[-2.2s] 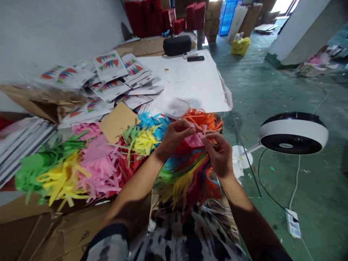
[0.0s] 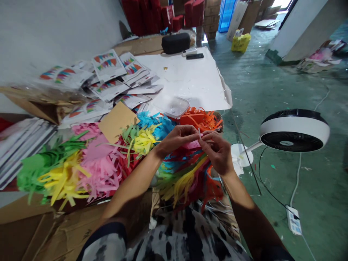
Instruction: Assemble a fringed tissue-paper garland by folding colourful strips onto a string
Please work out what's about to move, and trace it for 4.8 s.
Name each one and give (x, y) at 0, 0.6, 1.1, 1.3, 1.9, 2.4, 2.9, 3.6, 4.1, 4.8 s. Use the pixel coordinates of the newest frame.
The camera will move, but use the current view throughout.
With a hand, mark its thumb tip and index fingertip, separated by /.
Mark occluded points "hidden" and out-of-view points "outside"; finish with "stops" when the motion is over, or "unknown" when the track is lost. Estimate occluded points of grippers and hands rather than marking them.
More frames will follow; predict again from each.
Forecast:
multicoloured tassel garland bundle: (190, 177) (191, 176) (191, 177) (191, 177) (191, 177) (191, 177) (191, 179) (190, 181) stops
pink paper tassel: (192, 144) (192, 142) (191, 142) (191, 142) (194, 144) (194, 142) (197, 142) (193, 141) (187, 149) (187, 142)
yellow paper tassel: (145, 141) (145, 141) (145, 141) (145, 141) (145, 141) (145, 141) (145, 141) (145, 141) (145, 141) (144, 123)
white string: (200, 135) (201, 134) (200, 138) (200, 138) (201, 139) (201, 138) (203, 138) (206, 137) (196, 141) (201, 132)
left hand: (202, 137)/(199, 140) (199, 131)/(196, 134) (199, 130)/(195, 133) (200, 132)/(196, 134) (202, 141)/(198, 134) (206, 145)/(199, 134) (205, 148)/(201, 136) (209, 145)/(208, 141) (195, 140)/(193, 141) (159, 119)/(158, 118)
right hand: (199, 140)/(200, 144) (201, 139)/(202, 143) (199, 142)/(200, 145) (199, 142)/(201, 146) (200, 141)/(202, 145) (202, 140)/(202, 137) (204, 139)/(203, 140) (207, 136)/(208, 138) (195, 145)/(196, 144) (202, 137)/(203, 139)

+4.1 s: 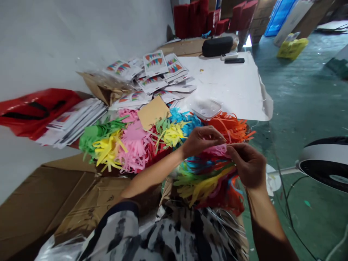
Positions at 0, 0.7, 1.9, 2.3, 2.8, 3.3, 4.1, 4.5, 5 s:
yellow paper tassel: (174, 134) (182, 117) (226, 143) (223, 145) (228, 143) (224, 137) (226, 145) (224, 146) (211, 146)
white string: (227, 145) (234, 137) (233, 139) (231, 139) (234, 141) (237, 137) (234, 137) (236, 143) (239, 142)
left hand: (230, 144)/(225, 144) (196, 116)/(195, 114) (235, 136)/(233, 131) (232, 138)/(230, 134) (240, 146)/(236, 144) (235, 135)/(229, 136) (237, 142)/(232, 139) (237, 145)/(227, 137) (204, 140)/(206, 135)
right hand: (226, 148)/(227, 148) (236, 143)/(235, 145) (233, 142)/(233, 145) (232, 142)/(231, 145) (235, 142)/(233, 146) (241, 143)/(239, 145) (236, 142)/(235, 143) (239, 142)/(243, 140) (240, 143)/(240, 145)

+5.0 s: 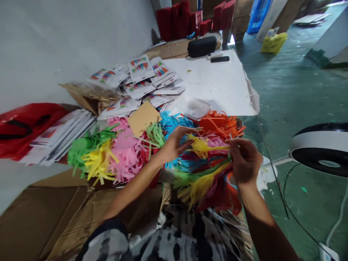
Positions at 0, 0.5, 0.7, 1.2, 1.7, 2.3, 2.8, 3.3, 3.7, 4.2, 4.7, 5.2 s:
light green paper tassel: (156, 135) (157, 141) (177, 126) (217, 141) (215, 142) (213, 143) (212, 142) (213, 144) (214, 144) (209, 144) stops
white string: (228, 140) (225, 139) (221, 140) (224, 138) (222, 139) (221, 138) (218, 139) (219, 139) (220, 141) (219, 139) (217, 139) (217, 133)
left hand: (194, 142)/(196, 137) (170, 141)/(170, 140) (182, 118)/(182, 115) (229, 135)/(228, 132) (225, 133)/(220, 131) (220, 133)/(216, 133) (218, 136)/(214, 131) (220, 140)/(217, 137) (222, 140)/(220, 138) (215, 133)/(212, 135) (219, 141)/(215, 142) (221, 140)/(217, 139)
right hand: (229, 142)/(229, 143) (225, 142)/(226, 143) (222, 143)/(222, 144) (225, 141)/(224, 142) (222, 142)/(221, 144) (221, 142)/(221, 144) (219, 143)/(219, 145) stops

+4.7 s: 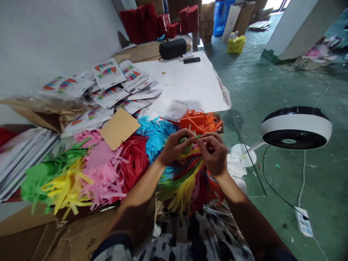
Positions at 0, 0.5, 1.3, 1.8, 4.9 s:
multicoloured tassel garland bundle: (190, 183) (191, 184) (198, 188) (199, 242) hidden
light green paper tassel: (190, 142) (190, 144) (196, 151) hidden hidden
white string: (196, 138) (195, 132) (203, 138) (184, 159) (67, 235)
left hand: (197, 140)/(194, 141) (198, 139)/(196, 138) (206, 162)/(197, 159) (212, 219)/(208, 195) unknown
right hand: (199, 141)/(199, 144) (198, 142)/(198, 145) (200, 142)/(202, 144) (181, 172)/(181, 165) (300, 229)/(285, 227)

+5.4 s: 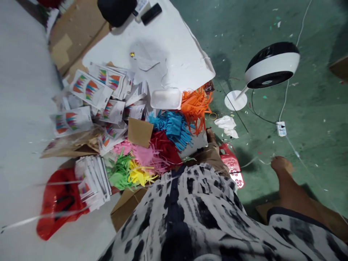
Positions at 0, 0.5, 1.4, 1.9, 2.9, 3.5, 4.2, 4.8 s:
multicoloured tassel garland bundle: hidden (129, 176) (162, 146) (166, 142) (153, 170) (171, 181) (166, 141) (167, 151)
white string: hidden hidden (180, 133) (181, 132) (166, 143) (172, 142) (175, 146) (176, 149)

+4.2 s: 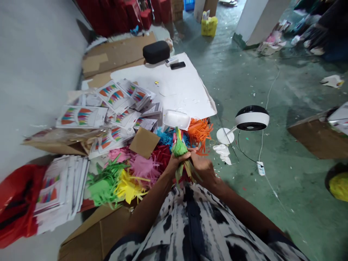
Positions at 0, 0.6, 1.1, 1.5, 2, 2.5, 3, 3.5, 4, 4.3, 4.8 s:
multicoloured tassel garland bundle: (181, 151) (183, 158) (179, 152) (180, 163) (183, 159) (165, 146) (147, 132) (181, 169) (174, 162) (163, 141) (169, 152)
white string: (192, 154) (191, 158) (192, 155) (187, 162) (202, 165) (172, 164) (184, 132) (195, 143) (191, 145) (168, 140) (173, 152)
left hand: (191, 155)/(192, 153) (184, 166)/(185, 164) (186, 157)/(188, 160) (177, 166)/(181, 165) (180, 168)/(183, 162) unknown
right hand: (188, 161)/(188, 157) (194, 154)/(196, 156) (191, 156)/(196, 159) (188, 159)/(194, 163) (186, 154)/(190, 158) (197, 184)/(199, 188) (206, 138)/(207, 142) (212, 126)/(212, 130) (196, 130)/(197, 134) (181, 159)/(187, 163) (178, 160)/(183, 164)

